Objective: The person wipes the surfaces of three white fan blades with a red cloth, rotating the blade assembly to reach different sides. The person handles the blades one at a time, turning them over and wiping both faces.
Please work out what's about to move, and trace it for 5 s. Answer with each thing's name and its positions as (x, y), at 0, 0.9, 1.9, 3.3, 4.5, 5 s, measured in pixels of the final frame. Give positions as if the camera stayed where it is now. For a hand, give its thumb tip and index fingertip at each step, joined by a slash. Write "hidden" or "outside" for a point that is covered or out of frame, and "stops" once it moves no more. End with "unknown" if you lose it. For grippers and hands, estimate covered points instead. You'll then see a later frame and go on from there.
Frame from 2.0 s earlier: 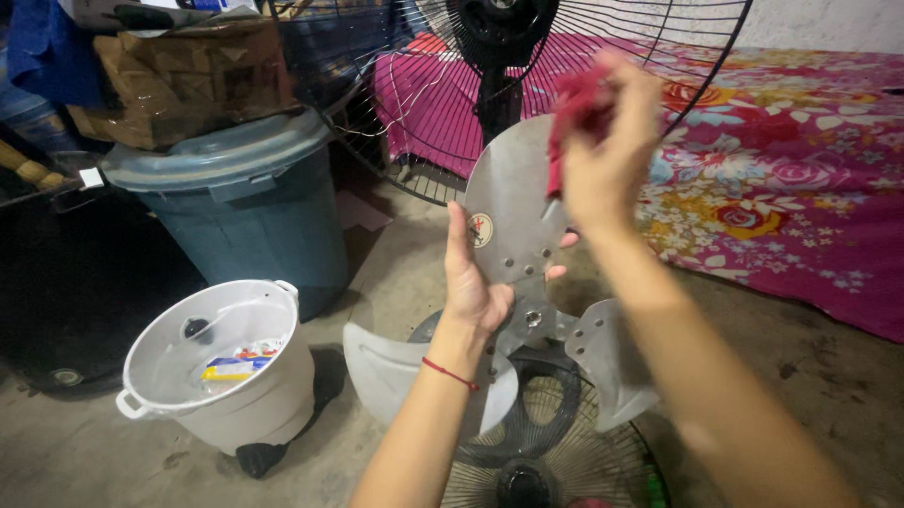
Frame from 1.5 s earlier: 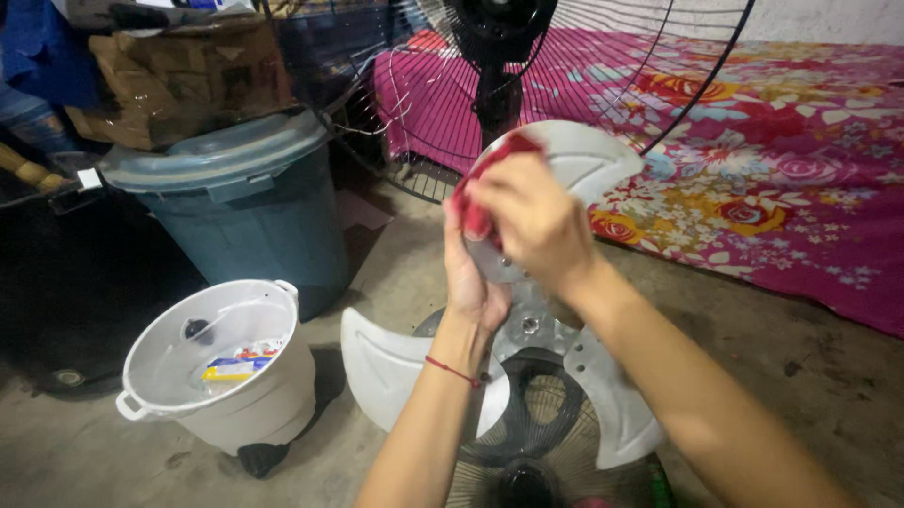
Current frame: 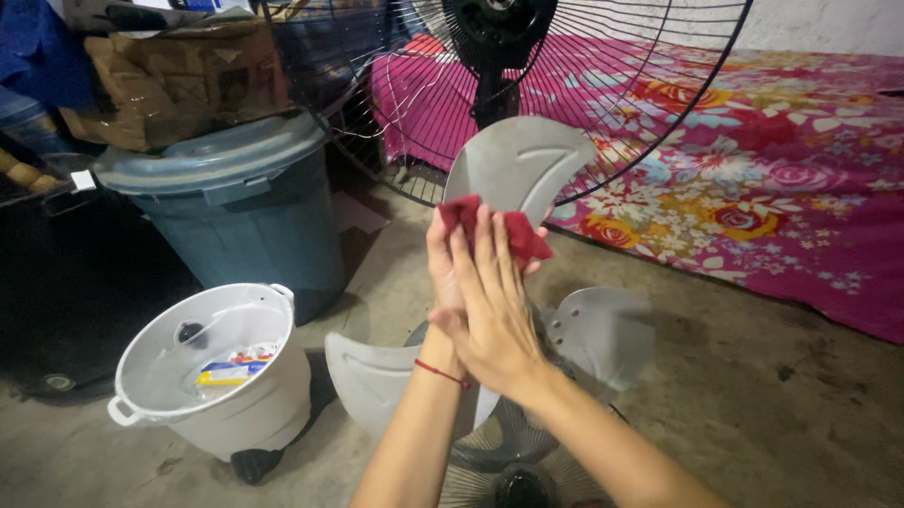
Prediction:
red cloth: (494, 229) (492, 227) (503, 174) hidden (584, 150) (579, 156)
left hand: (432, 220)/(474, 200) (417, 216)/(470, 203) (406, 215)/(468, 172) (428, 219)/(510, 186) (423, 220)/(510, 184) (418, 217)/(501, 183)
right hand: (431, 313)/(462, 229) (441, 324)/(479, 236) (459, 276)/(515, 187) (577, 113)/(591, 111) (596, 102)/(588, 121) (575, 124)/(581, 119)

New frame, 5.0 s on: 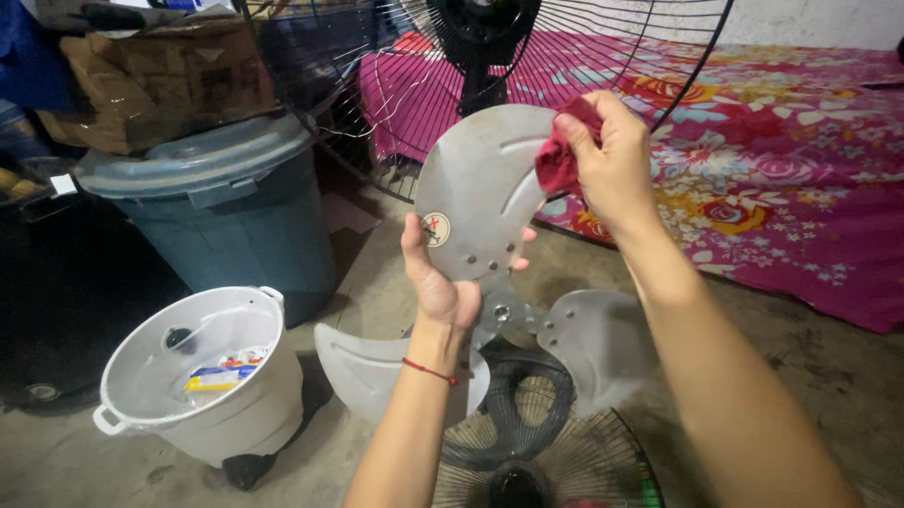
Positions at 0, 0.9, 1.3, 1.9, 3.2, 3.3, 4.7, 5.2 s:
white three-blade fan propeller: (501, 309) (498, 315) (485, 321) (476, 317) (478, 315) (469, 319) (467, 325) (464, 316)
red cloth: (565, 150) (585, 174) (611, 190) (608, 139) (576, 184) (566, 193) (563, 193) (550, 189)
left hand: (404, 214)/(487, 179) (398, 217)/(493, 178) (401, 212)/(510, 191) (371, 213)/(487, 179) (389, 218)/(472, 195) (378, 221)/(478, 201) (381, 215)/(478, 195) (414, 209)/(495, 206)
right hand: (560, 118)/(567, 113) (576, 141)/(568, 121) (575, 156)/(586, 158) (664, 75)/(585, 78) (583, 139)/(566, 141) (586, 165)/(570, 157) (589, 179)/(532, 106) (558, 161)/(560, 145)

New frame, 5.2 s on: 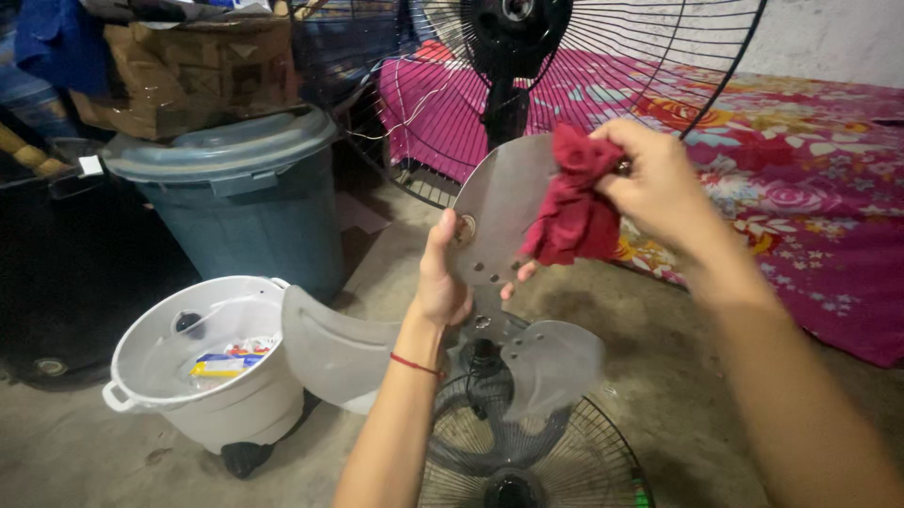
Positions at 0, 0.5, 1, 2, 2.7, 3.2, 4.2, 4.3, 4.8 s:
red cloth: (575, 200) (580, 216) (561, 215) (602, 234) (566, 264) (589, 250) (603, 222) (631, 201) (628, 198)
left hand: (443, 211)/(520, 213) (425, 212)/(504, 212) (472, 223)/(517, 222) (436, 220)/(506, 208) (463, 224)/(513, 234) (444, 218)/(511, 219) (410, 211)/(511, 199) (399, 211)/(509, 193) (421, 214)/(520, 202)
right hand: (585, 173)/(588, 159) (608, 190)/(578, 151) (574, 181)/(592, 181) (601, 199)/(586, 147) (572, 226)/(601, 154) (620, 208)/(573, 137) (653, 192)/(598, 129) (673, 177)/(642, 119) (639, 170)/(604, 167)

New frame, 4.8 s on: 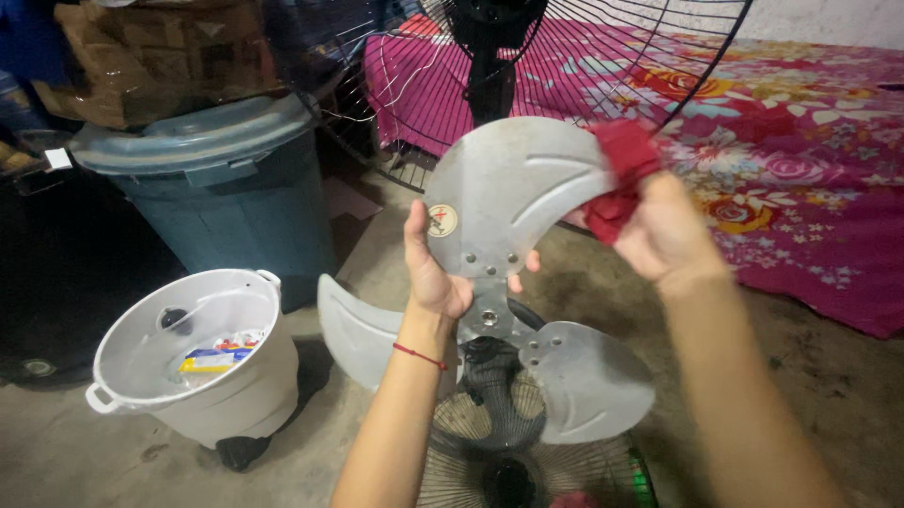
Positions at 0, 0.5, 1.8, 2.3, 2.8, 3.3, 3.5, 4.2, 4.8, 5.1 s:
white three-blade fan propeller: (489, 315) (524, 312) (537, 290) (527, 277) (529, 280) (514, 283) (516, 282) (498, 275) (516, 269) (544, 316)
red cloth: (621, 175) (638, 124) hidden (528, 271) (521, 178) (542, 222) (528, 169) (551, 313) (651, 176) (565, 199)
left hand: (405, 198)/(509, 182) (424, 199)/(534, 202) (415, 206)/(533, 197) (392, 195)/(497, 163) (401, 194)/(482, 157) (393, 194)/(490, 169) (400, 202)/(463, 167) (370, 206)/(447, 166) (354, 197)/(350, 173) (538, 235)/(492, 149)
right hand: (633, 144)/(597, 142) (640, 123)/(640, 110) (471, 277)/(452, 238) (532, 299)/(510, 270) (539, 208)/(520, 178) (553, 223)/(537, 197) (535, 186)/(525, 161) (564, 308)/(551, 290) (640, 146)/(654, 180) (550, 181)/(588, 192)

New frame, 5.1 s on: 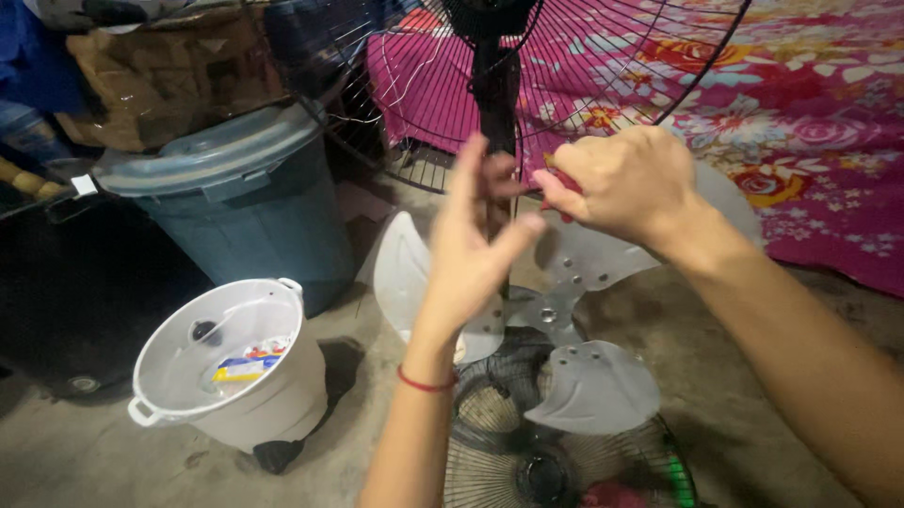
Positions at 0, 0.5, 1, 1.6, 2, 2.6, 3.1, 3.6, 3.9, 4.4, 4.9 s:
white three-blade fan propeller: (548, 310) (525, 322) (512, 313) (508, 307) (505, 303) (501, 294) (494, 295) (497, 290) (491, 287) stops
red cloth: (559, 189) (534, 168) (520, 164) (504, 158) (495, 155) (468, 234) (628, 96) (560, 128) (542, 168) (593, 128) (516, 182)
left hand: (533, 228)/(480, 145) (488, 196)/(589, 231) (456, 209)/(550, 219) (445, 202)/(517, 214) (448, 199)/(509, 199) (430, 213)/(489, 185) (421, 203)/(502, 190) (415, 197)/(494, 176) (412, 194)/(490, 177) (420, 193)/(503, 176) (415, 191)/(494, 182)
right hand: (542, 172)/(583, 179) (515, 159)/(541, 156) (511, 270)/(484, 221) (495, 284)/(464, 230) (498, 151)/(490, 83) (485, 237)/(459, 186) (629, 95)/(655, 28) (573, 138)/(557, 114) (556, 185)/(536, 156) (604, 134)/(593, 107) (544, 212)/(523, 185)

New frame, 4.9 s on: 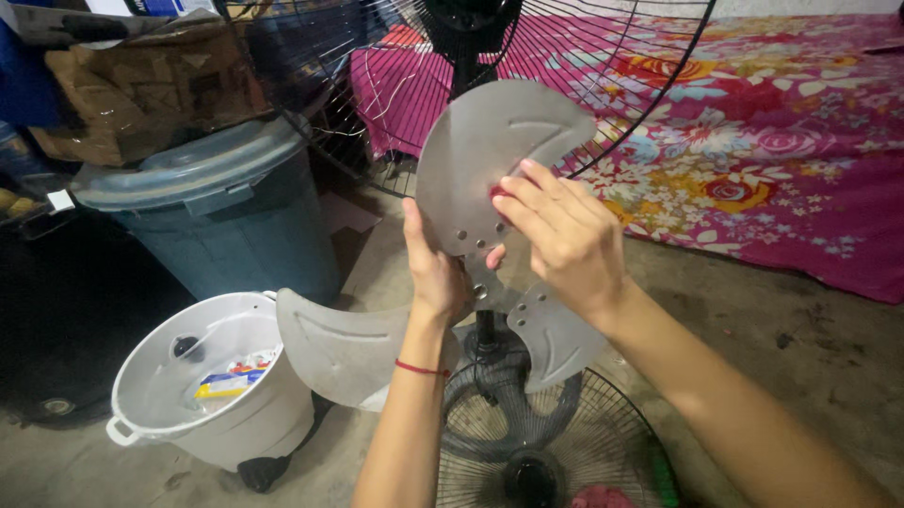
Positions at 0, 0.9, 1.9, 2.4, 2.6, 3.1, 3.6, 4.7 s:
white three-blade fan propeller: (480, 289) (483, 285) (496, 294) (473, 302) (470, 305) (454, 224) (454, 259) (434, 312)
red cloth: (500, 192) (513, 194) (555, 210) (624, 150) (621, 178) (716, 219) (628, 367) (562, 150)
left hand: (401, 201)/(479, 192) (422, 204)/(498, 203) (413, 209)/(463, 182) (400, 205)/(473, 196) (395, 203)/(456, 183) (393, 240)/(445, 265) (414, 228)/(450, 230) (436, 275)/(445, 271)
right hand: (528, 221)/(506, 195) (530, 226)/(506, 205) (524, 196)/(537, 209) (640, 127)/(607, 129) (571, 205)/(562, 171) (636, 201)/(644, 171) (621, 396)/(583, 371) (597, 130)/(589, 92)

